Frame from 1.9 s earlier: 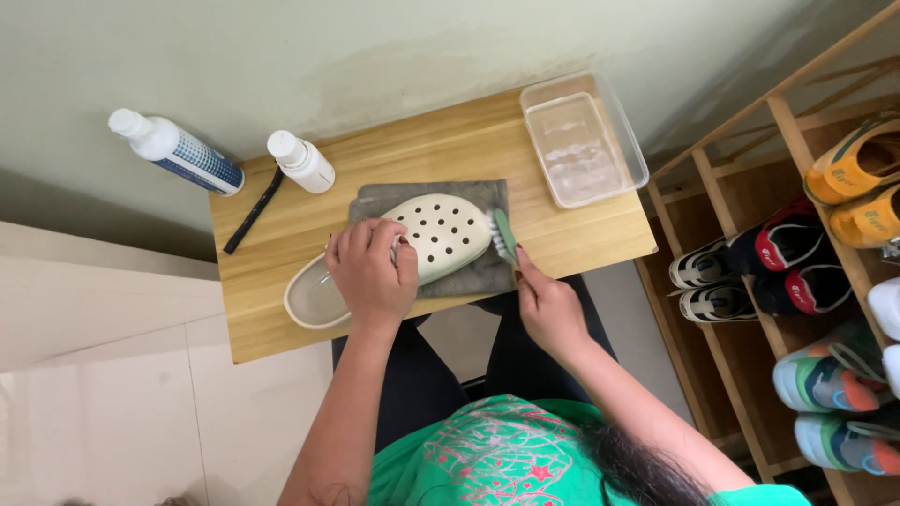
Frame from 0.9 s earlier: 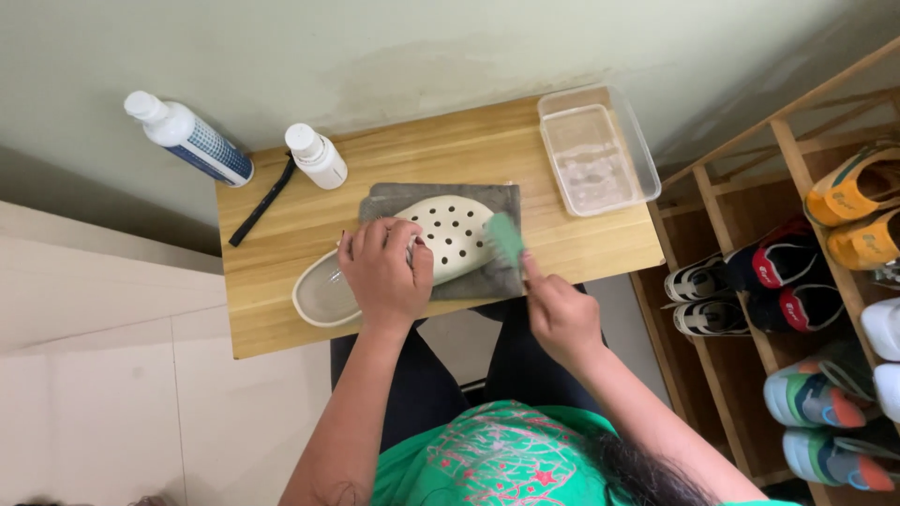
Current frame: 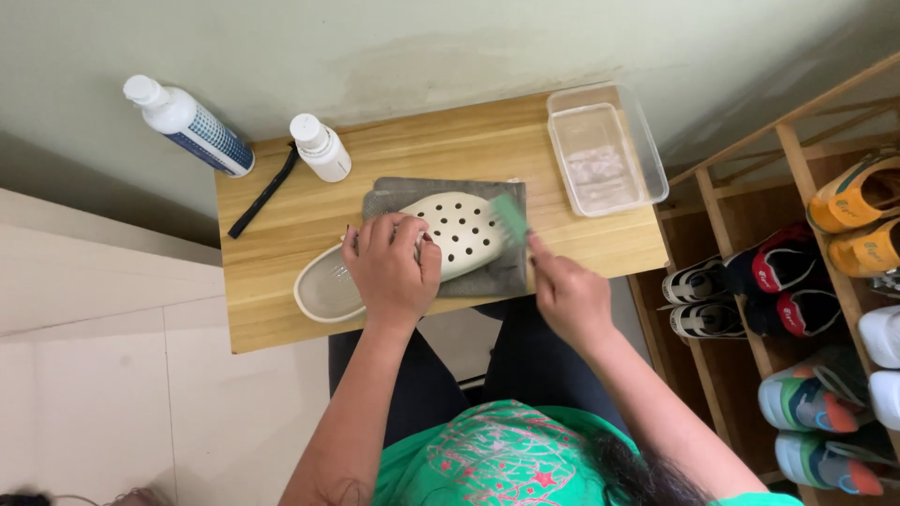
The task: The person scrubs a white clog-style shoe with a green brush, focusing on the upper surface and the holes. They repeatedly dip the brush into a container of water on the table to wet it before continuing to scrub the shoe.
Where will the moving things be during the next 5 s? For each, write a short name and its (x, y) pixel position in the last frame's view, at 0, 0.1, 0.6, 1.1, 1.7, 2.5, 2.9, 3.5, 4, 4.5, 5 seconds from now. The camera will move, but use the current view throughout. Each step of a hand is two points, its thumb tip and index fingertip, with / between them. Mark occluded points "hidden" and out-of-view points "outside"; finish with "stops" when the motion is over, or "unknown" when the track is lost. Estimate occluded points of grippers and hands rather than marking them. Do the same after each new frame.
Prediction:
green scrub brush: (516, 225) (529, 214) (531, 222) (615, 129) (593, 134) (625, 174) (650, 185) (629, 182) (618, 184) (613, 187) (622, 181)
right hand: (536, 265)/(527, 241) (546, 251)/(539, 226) (547, 261)/(540, 238) (622, 152)/(624, 138) (606, 158)/(602, 146) (635, 195)/(634, 189) (655, 221)/(658, 197) (632, 217)/(638, 192) (620, 219)/(625, 195) (614, 220)/(622, 200) (625, 220)/(633, 198)

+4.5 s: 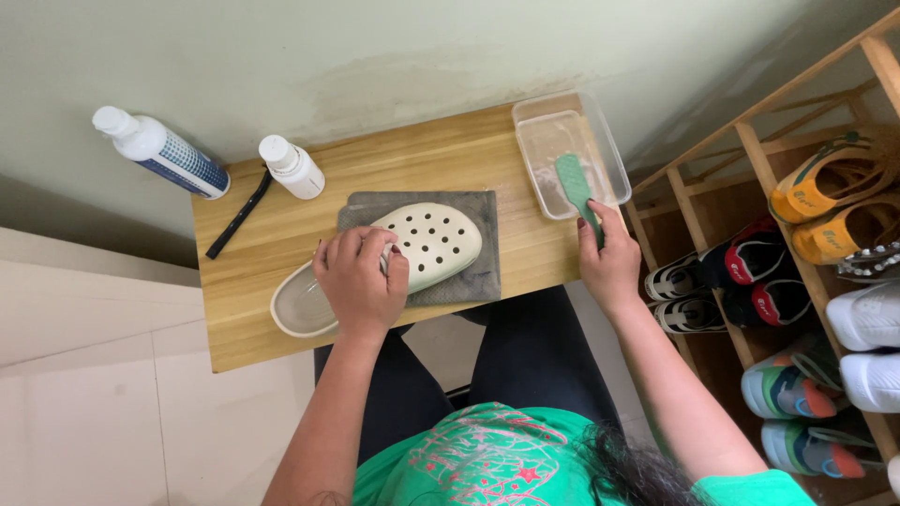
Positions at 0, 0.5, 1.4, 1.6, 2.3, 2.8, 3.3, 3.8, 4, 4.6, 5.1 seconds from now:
green scrub brush: (578, 190) (586, 183) (504, 234) (450, 238) (468, 205) (480, 212) (479, 212) (451, 240) (446, 241) (450, 242) (455, 244)
left hand: (397, 255)/(393, 244) (395, 256)/(393, 245) (399, 295)/(343, 228) (410, 288)/(346, 233) (412, 291)/(356, 244) stops
right hand: (581, 221)/(588, 202) (592, 220)/(597, 199) (516, 276)/(518, 248) (466, 275)/(462, 244) (488, 244)/(481, 222) (497, 252)/(490, 226) (492, 257)/(493, 254) (471, 282)/(471, 283) (460, 285)/(465, 290) (471, 292)/(461, 266) (477, 285)/(469, 256)

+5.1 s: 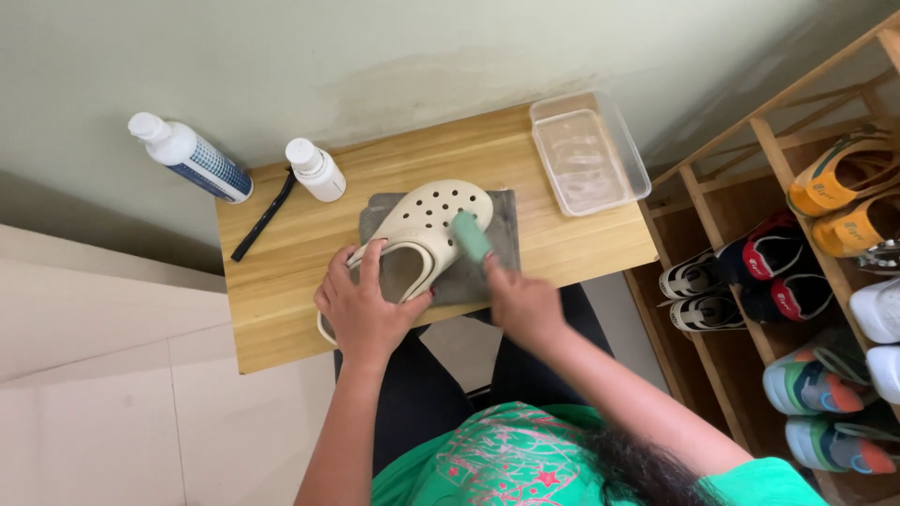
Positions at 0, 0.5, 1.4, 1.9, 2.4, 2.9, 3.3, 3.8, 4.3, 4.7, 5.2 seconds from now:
white clog shoe: (416, 238) (415, 239) (411, 247) (409, 243) (407, 241) (421, 257) (415, 263) stops
green scrub brush: (475, 243) (475, 242) (453, 263) (482, 227) (496, 214) (522, 213) (500, 242) stops
left hand: (435, 289)/(380, 241) (434, 288)/(378, 239) (414, 271)/(360, 228) (405, 268)/(361, 227) (401, 263)/(362, 227) (418, 287)/(376, 234) (398, 306)/(407, 248) (426, 278)/(396, 255) (420, 274)/(402, 246) stops
right hand: (497, 283)/(489, 255) (496, 289)/(486, 259) (490, 295)/(466, 275) (506, 270)/(493, 246) (515, 260)/(503, 237) (540, 254)/(534, 233) (522, 272)/(511, 260) (516, 265)/(506, 252) (516, 264)/(506, 249) (512, 269)/(502, 253) (516, 270)/(508, 257)

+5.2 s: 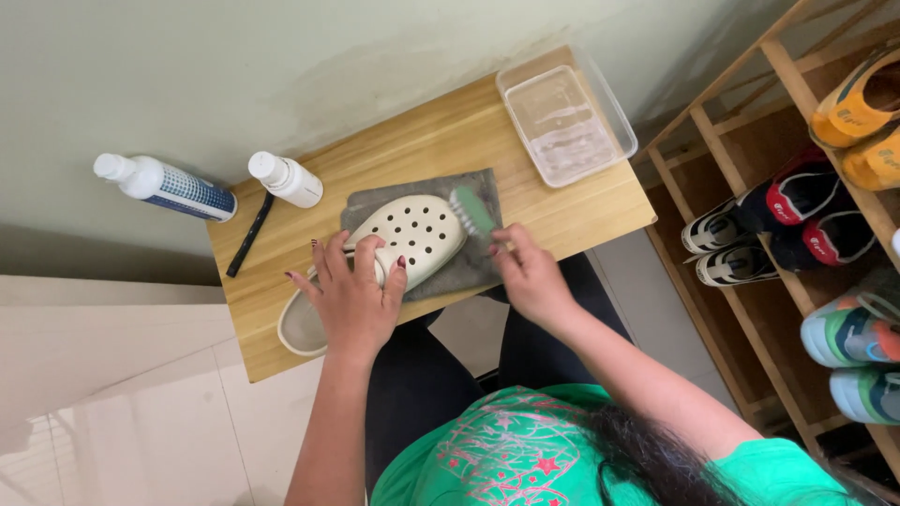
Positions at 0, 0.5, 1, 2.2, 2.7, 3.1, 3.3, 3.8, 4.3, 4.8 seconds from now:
right hand: (497, 253)/(489, 239) (497, 239)/(492, 229) (502, 243)/(503, 238) (494, 240)/(497, 258) (497, 247)/(496, 260) stops

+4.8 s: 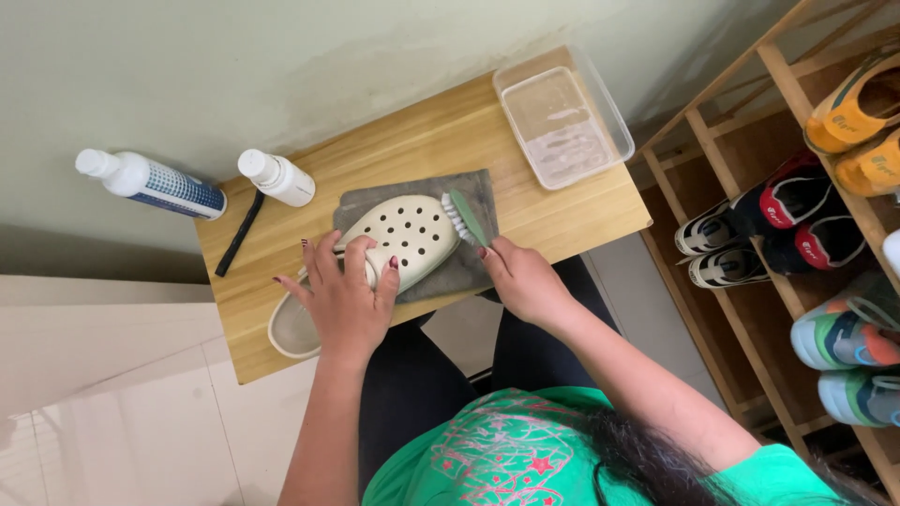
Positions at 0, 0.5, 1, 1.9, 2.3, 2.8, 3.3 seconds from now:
right hand: (485, 252)/(485, 262) (484, 250)/(485, 263) (489, 256)/(494, 269) (491, 256)/(498, 271) (489, 258)/(492, 271) (483, 243)/(488, 257) (481, 225)/(487, 238)

